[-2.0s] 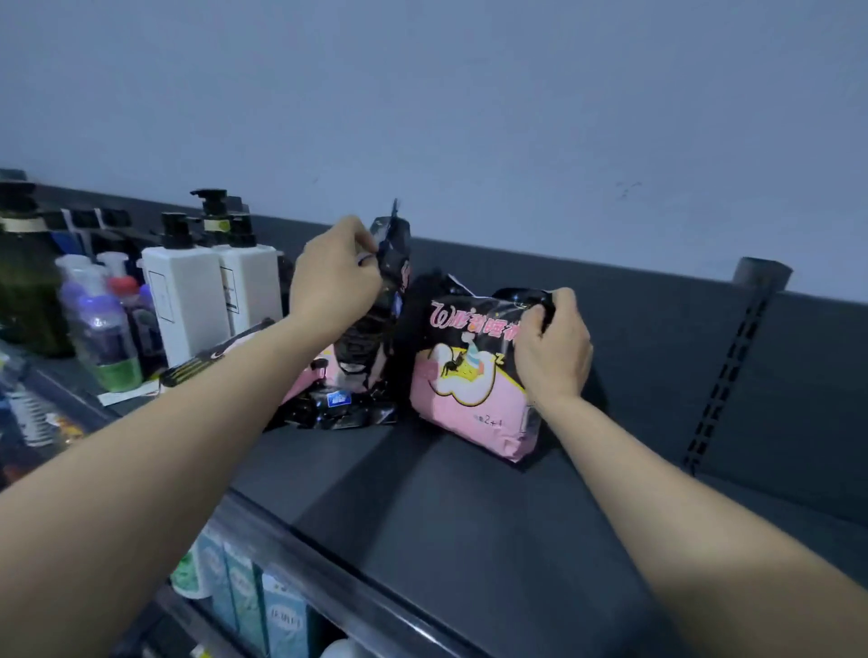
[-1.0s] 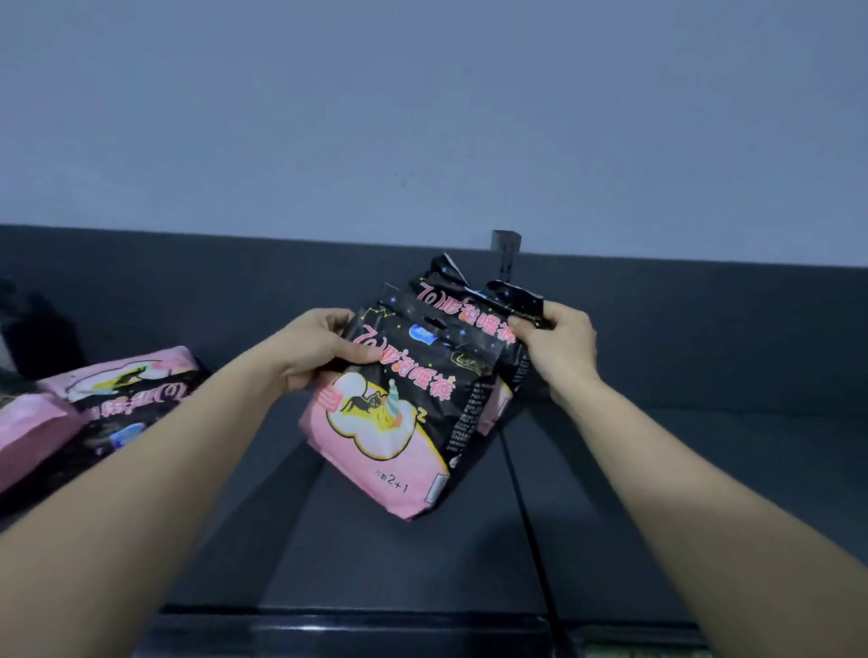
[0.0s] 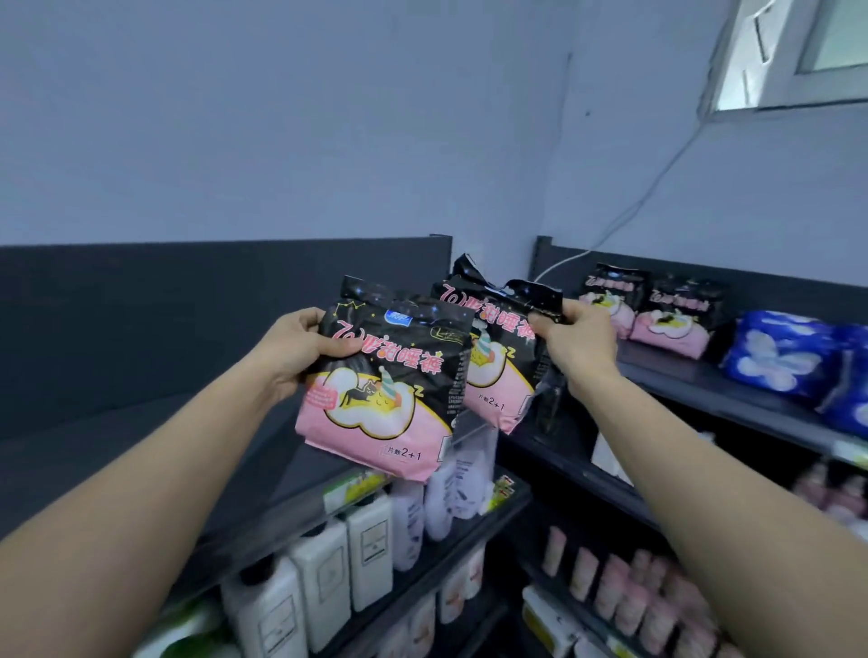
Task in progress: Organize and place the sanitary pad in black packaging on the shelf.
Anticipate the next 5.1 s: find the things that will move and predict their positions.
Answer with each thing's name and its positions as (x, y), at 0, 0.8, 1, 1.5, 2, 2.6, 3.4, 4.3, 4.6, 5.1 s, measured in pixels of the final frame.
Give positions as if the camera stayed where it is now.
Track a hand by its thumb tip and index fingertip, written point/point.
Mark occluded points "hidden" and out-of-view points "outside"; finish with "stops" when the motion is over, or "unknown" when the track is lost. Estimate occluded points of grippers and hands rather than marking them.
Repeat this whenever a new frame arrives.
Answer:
black and pink sanitary pad pack: (384, 385) (583, 314) (588, 298) (594, 292) (605, 295) (601, 299) (605, 298) (605, 298) hidden hidden
black and pink sanitary pad pack: (498, 350) (667, 334) (670, 319) (670, 316) (668, 319) (667, 320) (673, 310) hidden hidden hidden
left hand: (361, 351)/(350, 329) (560, 301)/(552, 288) (568, 288)/(562, 276) (577, 284)/(570, 275) (585, 290)/(580, 282) (583, 289)/(572, 286) (532, 310)/(522, 298) (315, 404)/(279, 383) (50, 539)/outside unknown
right hand: (527, 311)/(531, 316) (703, 313)/(706, 315) (709, 298)/(710, 301) (705, 299)/(704, 298) (700, 298)/(698, 295) (701, 300)/(713, 291) (613, 319)/(621, 305) (426, 382)/(411, 353) (279, 437)/(256, 403) outside

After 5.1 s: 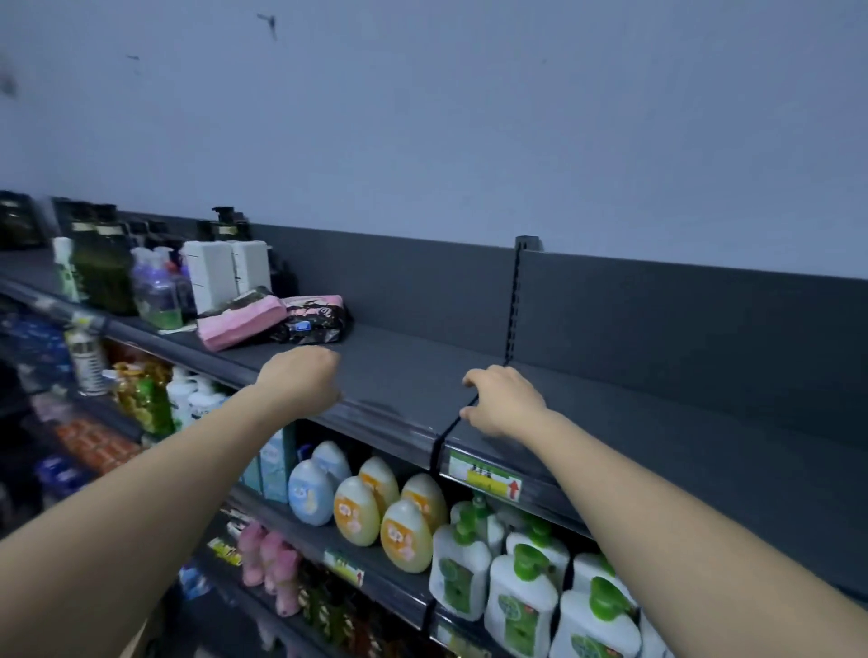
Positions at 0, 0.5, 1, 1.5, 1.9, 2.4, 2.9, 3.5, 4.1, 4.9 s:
black and pink sanitary pad pack: (241, 320) (241, 320) (252, 313) (272, 320) (292, 315) (278, 298) (311, 332) (350, 360) (490, 351) outside
black and pink sanitary pad pack: (309, 319) (309, 319) (309, 319) (322, 313) (349, 291) (345, 299) (354, 303) (404, 315) (570, 338) outside
left hand: (337, 390)/(332, 365) (267, 354)/(262, 341) (248, 323)/(224, 307) (250, 314)/(251, 309) (270, 305)/(276, 283) (288, 277)/(274, 283) (323, 321)/(312, 294) (350, 325)/(335, 320) (470, 304)/(450, 304) outside
right hand: (462, 405)/(464, 375) (361, 360)/(365, 341) (319, 337)/(338, 329) (329, 316)/(338, 318) (363, 250)/(353, 240) (352, 296)/(367, 276) (373, 298)/(372, 284) (427, 307)/(428, 290) (615, 328)/(626, 306) outside

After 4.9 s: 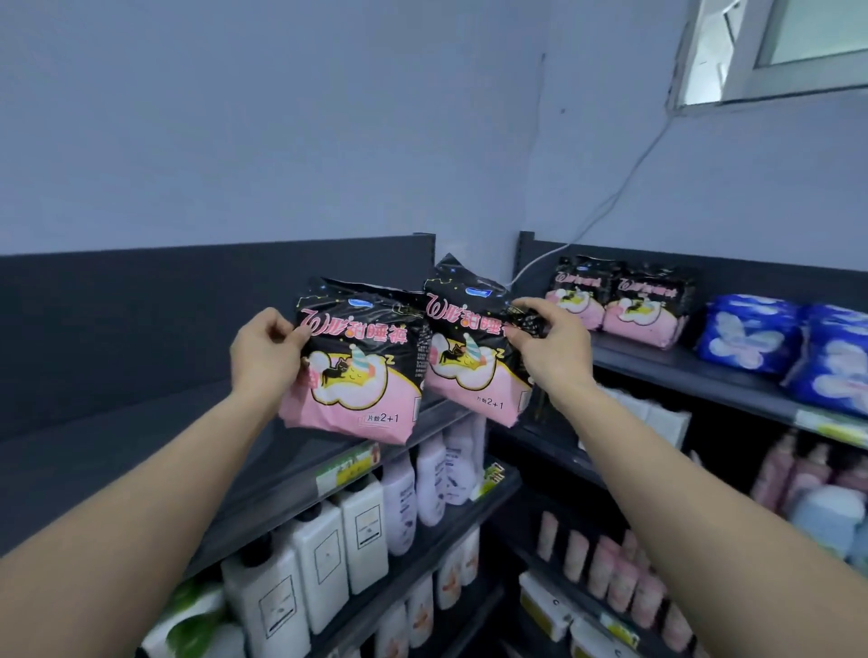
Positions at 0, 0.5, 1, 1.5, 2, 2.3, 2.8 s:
black and pink sanitary pad pack: (357, 366) (481, 319) (539, 297) (566, 291) (568, 296) stops
black and pink sanitary pad pack: (476, 347) (583, 326) (626, 312) (643, 303) (639, 311) stops
left hand: (302, 328)/(290, 343) (444, 291)/(438, 299) (509, 274)/(503, 278) (537, 272)/(534, 277) (543, 280)/(541, 281) (561, 306)/(549, 282) (562, 316)/(548, 281)
right hand: (506, 326)/(508, 301) (610, 310)/(613, 289) (654, 301)/(659, 282) (666, 295)/(668, 278) (666, 303)/(666, 288) (636, 310)/(671, 285) (648, 326)/(679, 283)

